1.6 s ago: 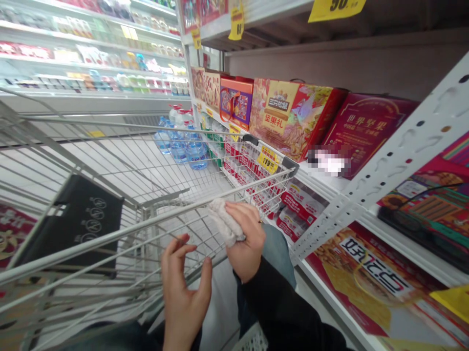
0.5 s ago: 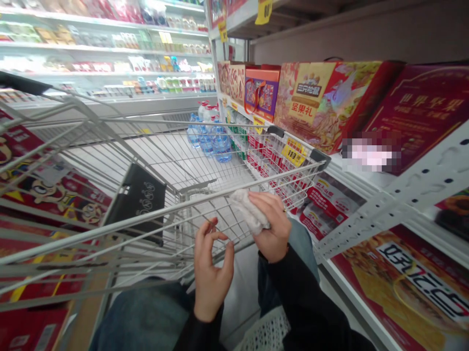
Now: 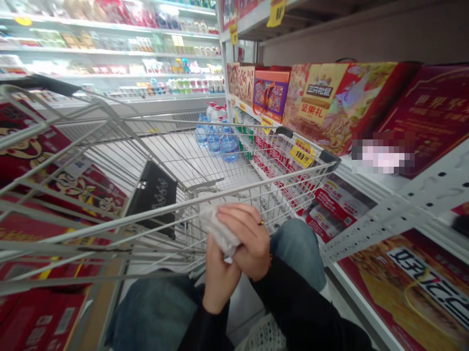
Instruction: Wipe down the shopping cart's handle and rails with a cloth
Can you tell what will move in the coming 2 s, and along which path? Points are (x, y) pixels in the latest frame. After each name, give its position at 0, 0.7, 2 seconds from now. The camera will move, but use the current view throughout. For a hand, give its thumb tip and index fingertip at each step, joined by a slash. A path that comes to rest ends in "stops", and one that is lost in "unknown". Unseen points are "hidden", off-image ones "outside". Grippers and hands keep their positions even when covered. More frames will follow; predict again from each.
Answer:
white cloth: (218, 228) (221, 233) (202, 234)
right hand: (222, 234)/(211, 219) (226, 231)/(217, 219) (215, 236)/(196, 221)

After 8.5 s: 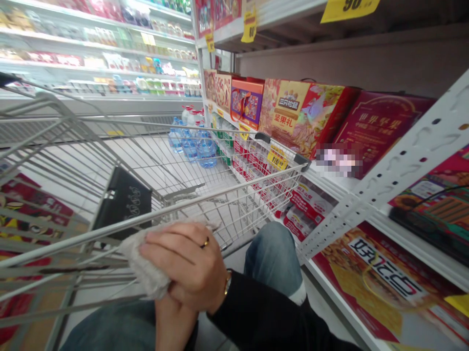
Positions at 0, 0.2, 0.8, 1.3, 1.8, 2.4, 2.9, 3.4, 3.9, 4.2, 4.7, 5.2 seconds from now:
white cloth: (147, 263) (181, 240) (224, 221) (222, 220) (215, 230) (212, 236) (238, 221) (268, 206) (248, 214) (269, 198) (261, 202) (254, 209)
right hand: (164, 261)/(140, 250) (190, 242)/(180, 227) (228, 224)/(218, 211) (226, 222)/(218, 209) (222, 230)/(207, 220) (227, 233)/(213, 223) (244, 221)/(238, 210) (264, 208)/(266, 199) (252, 215)/(248, 203) (268, 200)/(267, 190) (262, 204)/(261, 193) (257, 212)/(255, 200)

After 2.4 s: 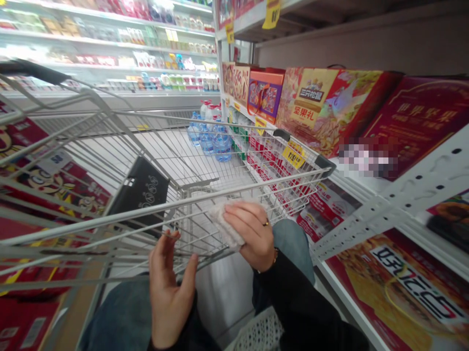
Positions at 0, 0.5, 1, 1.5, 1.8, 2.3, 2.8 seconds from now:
white cloth: (227, 225) (252, 213) (284, 201) (262, 208) (285, 194) (277, 197) (269, 203)
left hand: (198, 255)/(169, 234) (198, 254)/(168, 234) (190, 249)/(159, 233) (261, 231)/(245, 208) (264, 225)/(249, 199) (253, 226)/(240, 203) (249, 230)/(234, 208)
right hand: (242, 224)/(229, 213) (258, 214)/(254, 203) (279, 203)/(282, 194) (267, 209)/(264, 197) (284, 196)/(283, 185) (278, 199)/(278, 188) (272, 207)/(270, 194)

